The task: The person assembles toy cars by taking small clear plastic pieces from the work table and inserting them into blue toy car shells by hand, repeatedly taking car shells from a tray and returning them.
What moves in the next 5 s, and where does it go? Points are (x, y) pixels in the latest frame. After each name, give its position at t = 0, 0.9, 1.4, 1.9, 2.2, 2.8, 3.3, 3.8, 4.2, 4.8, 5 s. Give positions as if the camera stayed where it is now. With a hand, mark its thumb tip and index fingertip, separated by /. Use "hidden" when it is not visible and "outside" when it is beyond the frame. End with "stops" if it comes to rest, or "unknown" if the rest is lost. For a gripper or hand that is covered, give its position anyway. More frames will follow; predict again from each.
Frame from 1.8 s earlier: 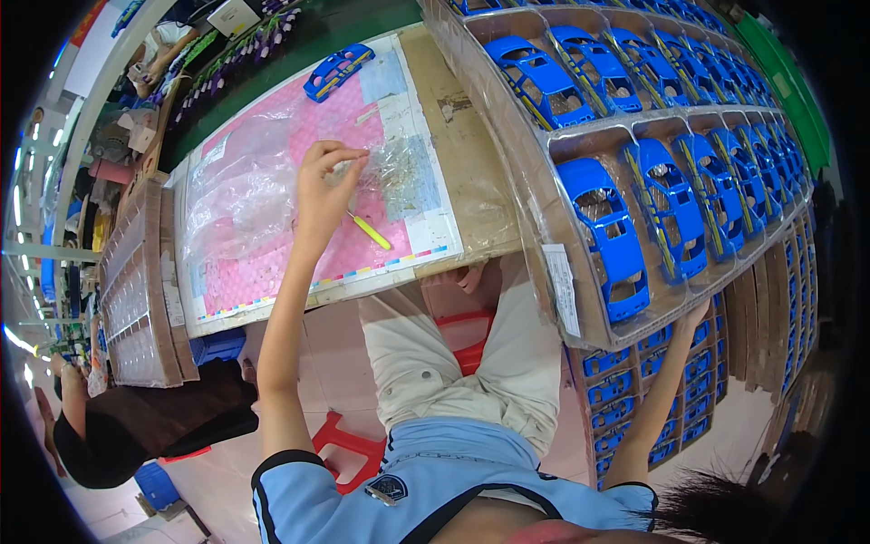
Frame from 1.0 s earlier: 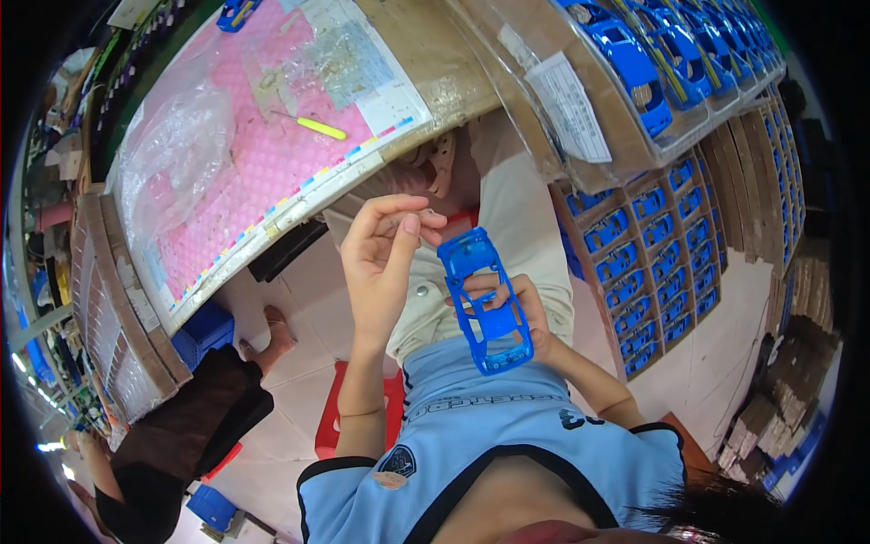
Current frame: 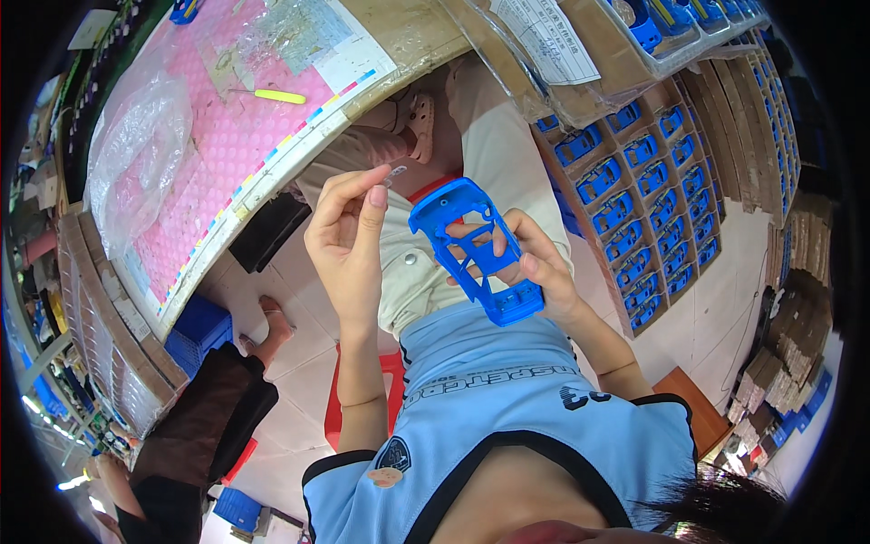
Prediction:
blue toy car shell: (474, 250) (445, 279) (436, 279) (477, 227) (484, 217) (476, 216) (481, 220) (478, 218) stops
small clear plastic piece: (397, 171) hidden hidden (416, 202) (442, 209) (406, 186) hidden hidden hidden hidden hidden
left hand: (385, 191)/(384, 177) (410, 221)/(412, 210) (395, 235)/(411, 224) (402, 202)/(394, 201) (432, 205)/(424, 195) (404, 194)/(400, 186) (453, 177)/(458, 164) (453, 177)/(455, 159) (454, 180)/(458, 158) (443, 177)/(448, 158) (442, 181)/(446, 160)
right hand: (526, 255)/(499, 249) (435, 261)/(442, 277) (434, 263)/(435, 267) (488, 195)/(446, 207) (505, 180)/(448, 191) (504, 187)/(461, 188) (502, 194)/(467, 189) (495, 201)/(467, 191) (491, 210)/(466, 195) (484, 212)/(463, 193) (480, 214)/(462, 192)

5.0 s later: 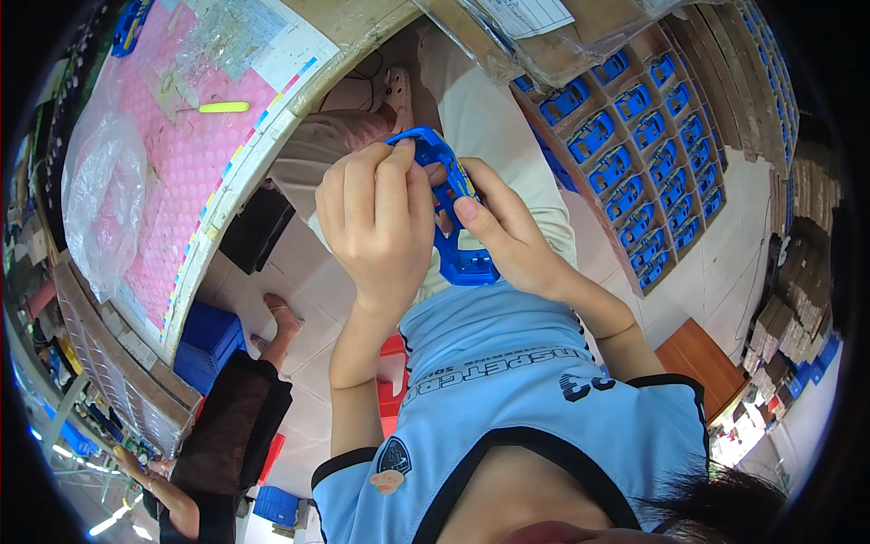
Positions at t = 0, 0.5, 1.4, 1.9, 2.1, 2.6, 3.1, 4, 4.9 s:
blue toy car shell: (449, 208) (447, 207) (459, 203) (455, 208) (456, 210) (454, 210) (452, 212) (445, 204) (482, 257)
left hand: (409, 166)/(407, 144) (394, 166)/(379, 144) (414, 156)/(410, 143) (424, 152)/(423, 135) (425, 150)/(423, 140) (427, 151)/(421, 139) (426, 151)/(419, 139) (411, 168)/(396, 163) (462, 289)/(437, 276)
right hand: (453, 200)/(433, 174) (469, 191)/(434, 176) (443, 139)/(433, 148) (434, 146)/(426, 147) (435, 150)/(425, 151) (439, 152)/(433, 152) (433, 156)/(434, 154) (439, 157)/(446, 155) (450, 241)/(446, 200)

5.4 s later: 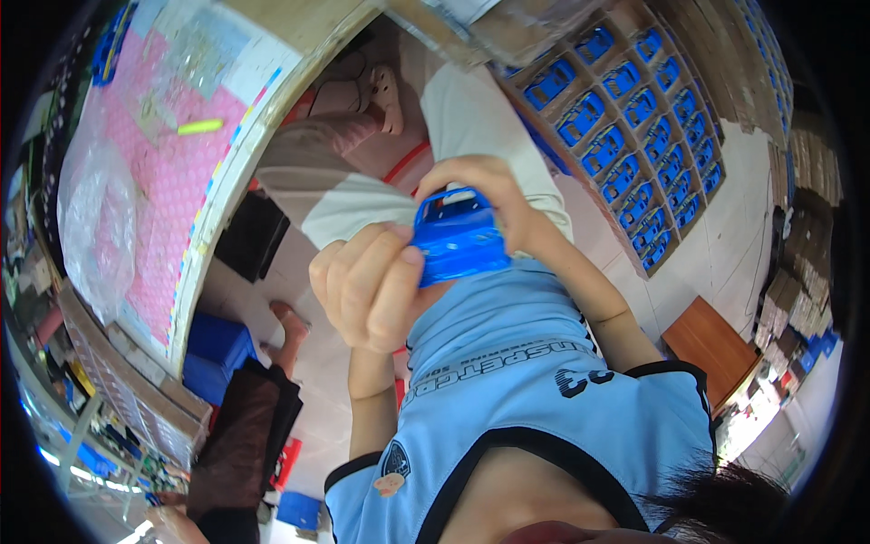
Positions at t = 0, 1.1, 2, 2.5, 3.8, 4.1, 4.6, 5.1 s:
blue toy car shell: (459, 238) (625, 7) (617, 22) (613, 18) hidden hidden hidden hidden
blue toy car shell: hidden (636, 46) (636, 46) (634, 47) (468, 202) (456, 234) (478, 226) (461, 233)
small clear plastic piece: hidden hidden hidden hidden hidden (243, 100) (371, 154) (362, 175)
left hand: (446, 246)/(415, 255) (433, 190)/(430, 181) (447, 185)/(445, 179) (446, 186)/(443, 183) (201, 97)/(196, 90) (239, 113)/(231, 111) (357, 180)/(342, 169) (349, 190)/(339, 185)
right hand: (439, 235)/(428, 197) (621, 1)/(634, 10) (608, 14)/(621, 17) (617, 24)/(627, 24) (467, 165)/(449, 172) (466, 200)/(416, 197) (561, 189)/(387, 171) (517, 211)/(379, 171)

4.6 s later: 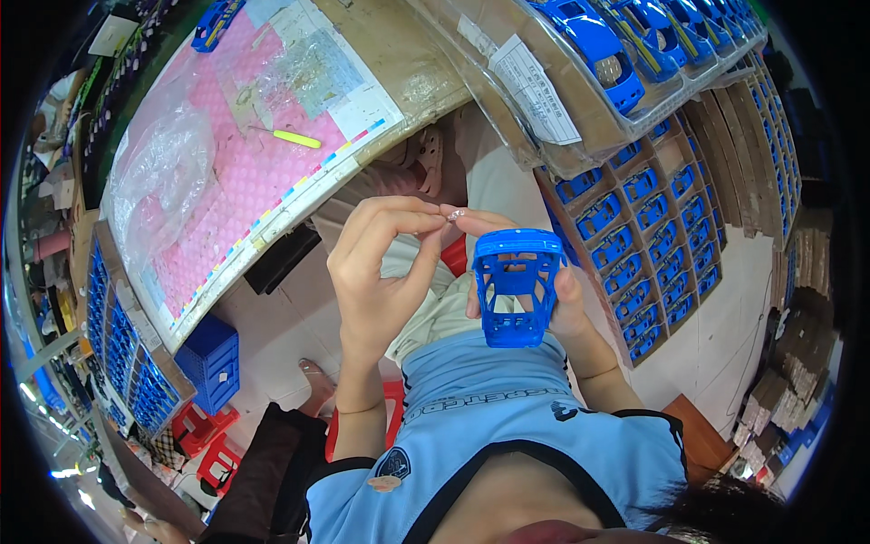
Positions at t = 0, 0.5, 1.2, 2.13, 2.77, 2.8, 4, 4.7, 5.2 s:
blue toy car shell: (515, 287) (501, 290) (492, 276) (501, 274) (499, 274) (499, 275) (490, 282) (499, 272) (507, 274)
small clear plastic piece: (453, 215) (439, 228) (432, 232) hidden hidden hidden hidden (467, 212) hidden
left hand: (435, 230)/(431, 219) (426, 236)/(419, 230) (423, 243)/(416, 235) (474, 231)/(482, 213) (467, 221)/(467, 213) (466, 221)/(463, 211) (456, 232)/(456, 218) (443, 227)/(441, 212) (456, 230)/(451, 216)
right hand: (584, 268)/(459, 230) (555, 277)/(452, 229) (528, 224)/(454, 234) (521, 231)/(478, 215) (519, 226)/(476, 211) (520, 226)/(476, 212) (511, 234)/(468, 222) (529, 223)/(471, 232) (544, 228)/(476, 240)

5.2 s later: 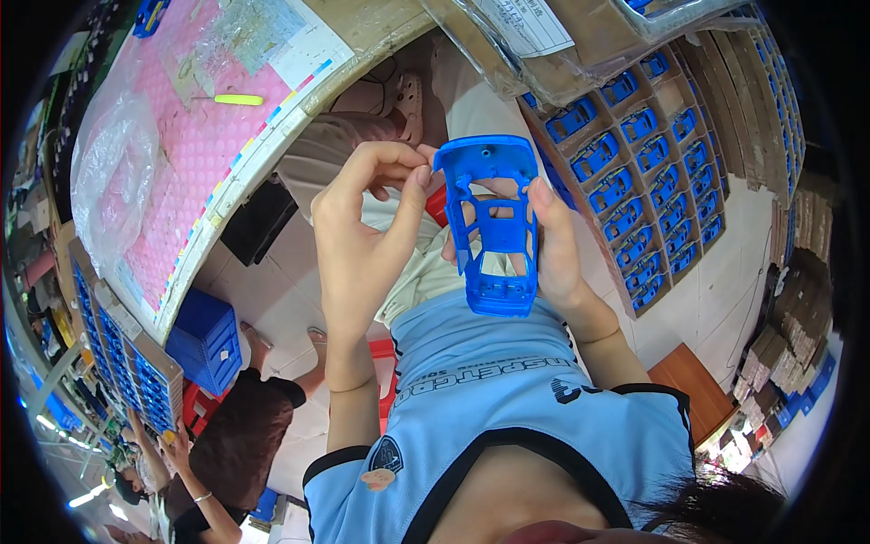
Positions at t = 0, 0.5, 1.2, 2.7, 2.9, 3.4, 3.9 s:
blue toy car shell: (492, 224) (484, 229) (484, 233) (465, 210) (461, 211) (455, 218) (445, 220)
left hand: (424, 176)/(416, 160) (414, 178)/(409, 167) (445, 217)/(451, 211) (424, 170)/(419, 149) (420, 166)/(418, 157) (417, 190)/(416, 163) (407, 194)/(408, 170)
right hand: (533, 167)/(451, 186) (518, 172)/(441, 191) (517, 194)/(450, 184) (439, 143)/(423, 158) (434, 145)/(422, 159) (427, 154)/(422, 173) (417, 163)/(412, 180)

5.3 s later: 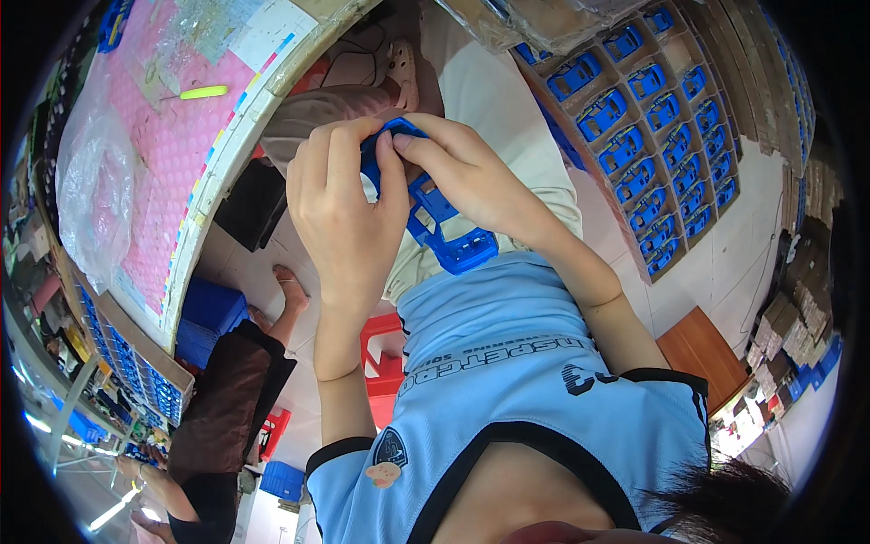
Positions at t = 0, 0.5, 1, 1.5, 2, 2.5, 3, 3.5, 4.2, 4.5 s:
small clear plastic piece: hidden hidden hidden hidden hidden hidden (334, 121) (425, 125) hidden hidden
left hand: (384, 141)/(377, 131) (367, 145)/(364, 134) (369, 141)/(372, 134) (366, 153)/(354, 148) (367, 162)/(367, 154) (374, 154)/(370, 152) (329, 141)/(320, 138) (401, 145)/(400, 137) (400, 134)/(393, 131) (395, 147)/(380, 146)
right hand: (397, 134)/(381, 149) (398, 144)/(385, 144) (405, 153)/(389, 147) (411, 144)/(394, 149) (431, 138)/(414, 158) (432, 134)/(415, 162) (428, 132)/(405, 139) (436, 129)/(407, 134) (429, 123)/(406, 134) (422, 125)/(404, 134)

